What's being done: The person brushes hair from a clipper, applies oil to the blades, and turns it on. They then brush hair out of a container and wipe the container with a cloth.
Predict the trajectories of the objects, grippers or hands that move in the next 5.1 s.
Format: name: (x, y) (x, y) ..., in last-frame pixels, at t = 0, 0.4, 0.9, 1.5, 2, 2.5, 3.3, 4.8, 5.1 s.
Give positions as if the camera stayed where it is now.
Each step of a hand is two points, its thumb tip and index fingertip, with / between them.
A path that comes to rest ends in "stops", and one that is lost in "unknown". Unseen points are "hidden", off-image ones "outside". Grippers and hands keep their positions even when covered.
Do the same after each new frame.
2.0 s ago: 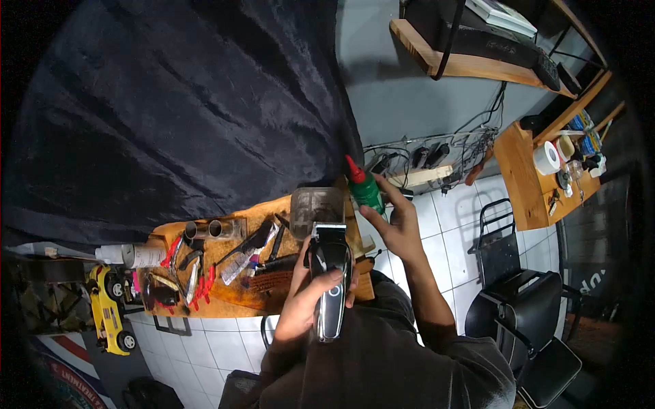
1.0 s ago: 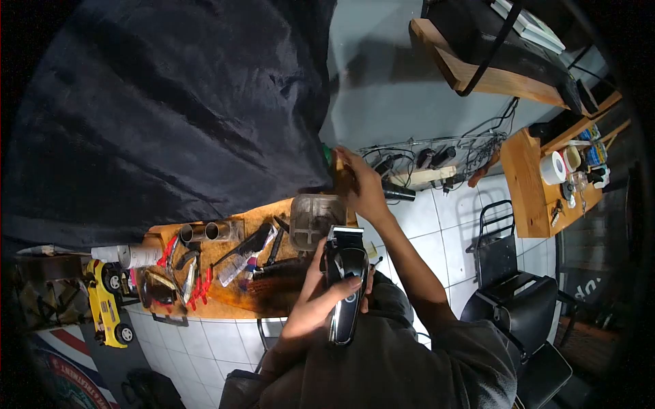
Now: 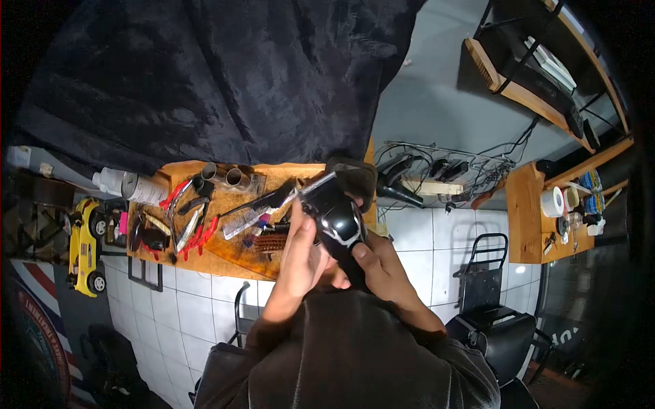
black hair clipper: (337, 225) (330, 236) (305, 227) (319, 247) (322, 237) (316, 232) (318, 229) (314, 239) (309, 242)
left hand: (297, 213)/(327, 188) (296, 222)/(322, 198) (260, 225)/(282, 184) (280, 277)/(273, 212) (277, 271)/(280, 206) (277, 249)/(276, 214) (270, 247)/(289, 208) (283, 265)/(269, 208) (280, 252)/(270, 214)
right hand: (353, 244)/(336, 237) (342, 258)/(331, 251) (331, 280)/(346, 227) (355, 263)/(364, 217) (352, 253)/(364, 213) (343, 252)/(354, 217) (347, 251)/(356, 212) (342, 255)/(345, 219) (341, 263)/(342, 235)

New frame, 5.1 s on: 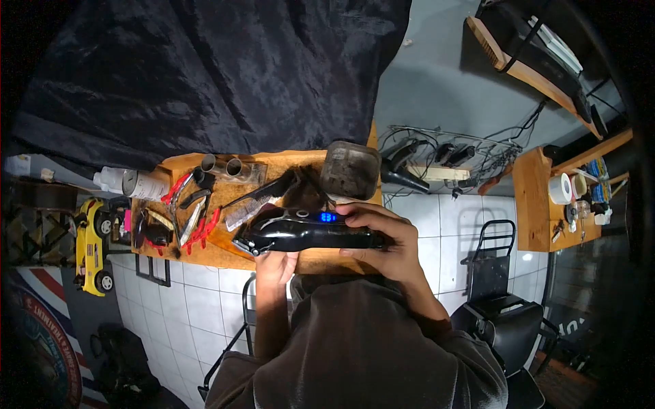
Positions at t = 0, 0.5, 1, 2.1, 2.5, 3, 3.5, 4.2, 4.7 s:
black hair clipper: (310, 231) (310, 229) (311, 228) (309, 247) (303, 264) (350, 276) (359, 252) (341, 233) (361, 271)
left hand: (281, 242)/(271, 204) (263, 262)/(278, 211) (268, 252)/(274, 209) (250, 272)/(262, 201) (262, 278)/(249, 209) (330, 312)/(332, 264) (367, 288)/(318, 202) (335, 242)/(306, 188) (341, 290)/(324, 244)
right hand: (344, 253)/(345, 222) (347, 248)/(347, 225) (340, 248)/(345, 210) (339, 274)/(341, 222) (350, 264)/(342, 232) (353, 238)/(350, 219) (336, 282)/(338, 226) (338, 265)/(334, 226) (368, 266)/(356, 248)

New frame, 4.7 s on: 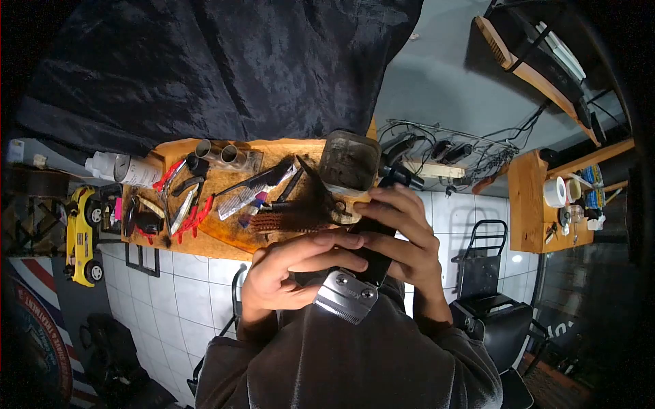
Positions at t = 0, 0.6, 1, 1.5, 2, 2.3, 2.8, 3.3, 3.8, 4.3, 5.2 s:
black hair clipper: (363, 262) (366, 260) (359, 227) (348, 233) (354, 233) (347, 230) (342, 230) (347, 235) (345, 238) (339, 237) (345, 236)
left hand: (341, 281)/(329, 231) (348, 282)/(339, 232) (324, 224)/(341, 206) (323, 220)/(341, 222) (324, 228)/(342, 215) (320, 227)/(340, 213) (319, 216)/(335, 211) (322, 236)/(335, 216) (326, 245)/(335, 216) (327, 234)/(334, 218) (319, 234)/(332, 215)
right hand: (368, 257)/(358, 238) (360, 255)/(355, 230) (349, 259)/(346, 216) (368, 224)/(333, 242) (379, 216)/(335, 238) (367, 223)/(330, 243) (356, 224)/(331, 246) (372, 216)/(335, 248) (373, 218)/(332, 253) (361, 230)/(325, 252) (369, 215)/(335, 248)

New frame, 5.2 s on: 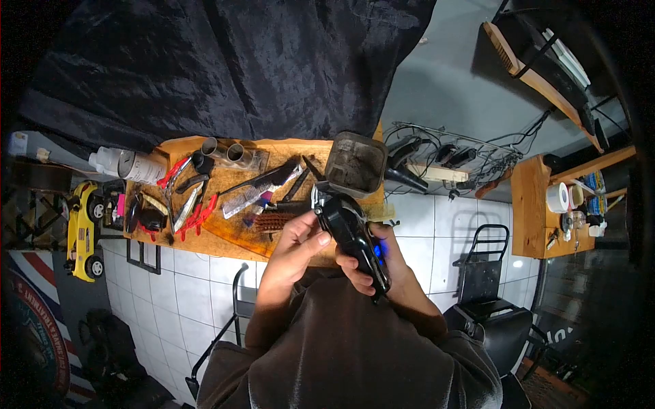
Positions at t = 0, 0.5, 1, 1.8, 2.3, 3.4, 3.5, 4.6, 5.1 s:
black hair clipper: (351, 237) (342, 233) (338, 230) (329, 234) (331, 235) (333, 234) (334, 234) (370, 221) (389, 215)
left hand: (325, 235)/(338, 216) (318, 225)/(337, 221) (307, 214)/(345, 208) (338, 222)/(354, 213) (343, 230)/(353, 212) (345, 234)/(353, 212) (343, 232)/(353, 213) (351, 229)/(360, 208) (362, 242)/(353, 214)
right hand: (375, 217)/(341, 249) (365, 229)/(330, 246) (347, 247)/(329, 220) (332, 251)/(332, 217) (336, 255)/(331, 215) (332, 253)/(333, 218) (329, 252)/(332, 217) (358, 230)/(362, 208) (414, 216)/(421, 183)

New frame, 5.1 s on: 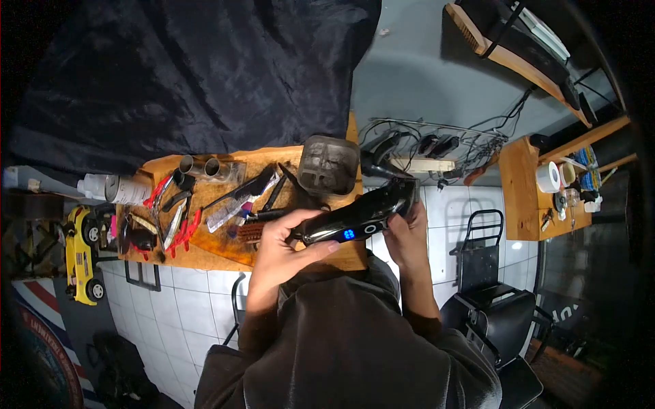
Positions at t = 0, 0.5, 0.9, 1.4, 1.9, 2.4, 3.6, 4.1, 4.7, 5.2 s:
black hair clipper: (358, 218) (359, 208) (418, 201) (477, 198) (486, 172) (480, 154) (519, 147) hidden hidden hidden
wooden brush with brown bristles: (252, 233) (252, 233) (252, 233) (252, 233) (252, 233) (252, 233) (252, 233) (252, 233) (252, 233) (269, 239)
left hand: (337, 246)/(326, 219) (355, 217)/(337, 201) (413, 215)/(389, 205) (468, 205)/(464, 195) (482, 182)/(473, 175) (480, 162)/(471, 156) (469, 201)/(472, 184) (329, 230)/(325, 210) (218, 251)/(216, 236) (215, 249)/(215, 236)
right hand: (388, 215)/(395, 179) (382, 241)/(407, 181) (393, 230)/(413, 195) (447, 213)/(473, 199) (471, 186)/(483, 179) (466, 164)/(476, 160) (482, 199)/(502, 186) (358, 211)/(374, 179) (288, 249)/(296, 222) (307, 268)/(307, 240)

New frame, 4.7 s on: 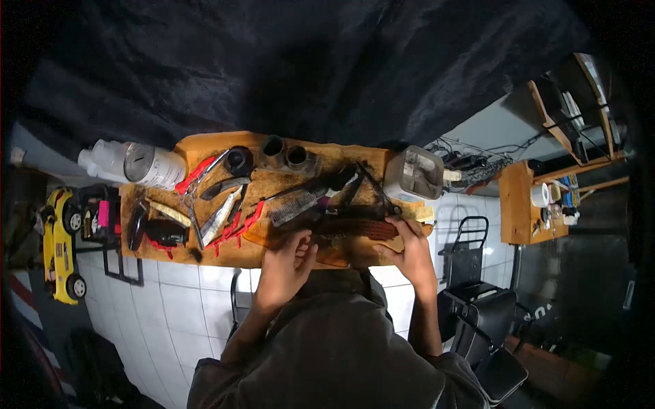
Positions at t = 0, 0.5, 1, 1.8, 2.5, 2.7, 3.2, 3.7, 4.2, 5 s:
wooden brush with brown bristles: (356, 229) (363, 236) (409, 228) (463, 165) (397, 216) (366, 222) (392, 223) (388, 222) (425, 233) (346, 214)
gray square container: (414, 175) (414, 175) (414, 175) (430, 185) (377, 241) (347, 251) (294, 221) (316, 212) (294, 202) (302, 187)
translucent container divider insert: (421, 172) (421, 172) (421, 172) (441, 183) (389, 240) (354, 254) (366, 237) (379, 234) (400, 232) (400, 232)
left hand: (314, 249)/(309, 232) (310, 247)/(307, 232) (354, 249)/(349, 219) (428, 217)/(412, 156) (383, 272)/(360, 207) (349, 280)/(327, 212) (303, 256)/(275, 187) (333, 255)/(294, 180) (259, 243)/(234, 189) (243, 193)/(274, 160)
right hand: (381, 245)/(391, 220) (392, 262)/(397, 237) (422, 257)/(433, 245) (457, 223)/(468, 167) (396, 270)/(398, 214) (364, 282)/(373, 225) (359, 256)/(391, 230) (364, 256)/(390, 228) (395, 264)/(418, 228) (369, 255)/(385, 216)

